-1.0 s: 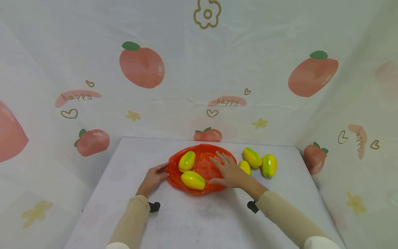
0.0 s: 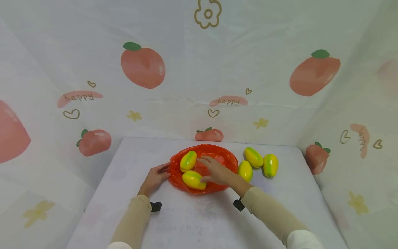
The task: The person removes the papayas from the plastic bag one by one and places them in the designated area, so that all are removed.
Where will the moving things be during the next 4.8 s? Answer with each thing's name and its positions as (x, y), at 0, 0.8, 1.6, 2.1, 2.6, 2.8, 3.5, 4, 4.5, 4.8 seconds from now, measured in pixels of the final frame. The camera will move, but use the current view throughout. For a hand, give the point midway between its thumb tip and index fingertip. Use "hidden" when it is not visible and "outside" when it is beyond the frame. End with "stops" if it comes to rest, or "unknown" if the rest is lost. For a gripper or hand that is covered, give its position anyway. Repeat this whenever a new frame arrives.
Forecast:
yellow-green papaya: (194, 181) (194, 181) (193, 180) (192, 181) (191, 176) (193, 172) (204, 168) (215, 167) (228, 166) (237, 165)
right hand: (196, 172) (189, 179) (187, 181) (187, 181) (188, 176) (190, 173) (201, 166) (212, 164) (226, 163) (235, 163)

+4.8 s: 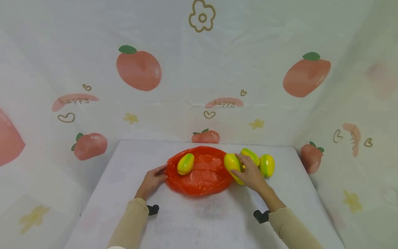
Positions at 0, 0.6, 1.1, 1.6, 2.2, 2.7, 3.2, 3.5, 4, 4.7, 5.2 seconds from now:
yellow-green papaya: (233, 166) (248, 167) (254, 171) (257, 175) (258, 179) stops
right hand: (232, 164) (249, 165) (256, 168) (259, 172) (259, 176) (258, 177) (258, 176) (258, 173) (254, 164) (238, 166) (226, 165)

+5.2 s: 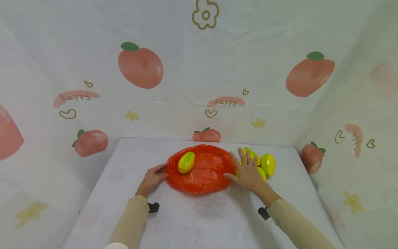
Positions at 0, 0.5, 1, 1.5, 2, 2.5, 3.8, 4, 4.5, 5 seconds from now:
right hand: (227, 164) (215, 164) (208, 164) unknown

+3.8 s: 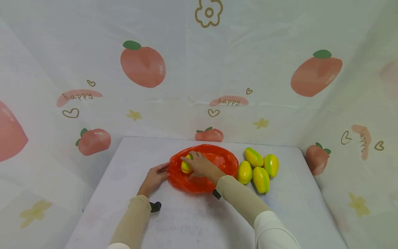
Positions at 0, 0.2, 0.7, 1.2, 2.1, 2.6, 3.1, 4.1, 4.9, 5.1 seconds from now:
yellow-green papaya: (189, 163) (189, 163) (190, 163) (190, 162) (194, 159) (201, 157) (209, 159) (231, 160) (251, 162) (257, 163)
right hand: (183, 169) (185, 168) (186, 167) (185, 165) (188, 162) (194, 159) (202, 161) (226, 160) (248, 162) (254, 163)

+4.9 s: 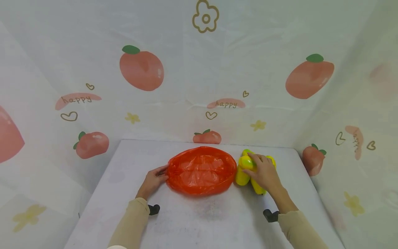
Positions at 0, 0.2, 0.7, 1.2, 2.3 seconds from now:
yellow-green papaya: (249, 163) (254, 164) (266, 167) (272, 171) (277, 183)
right hand: (246, 163) (251, 164) (263, 166) (271, 170) (276, 184)

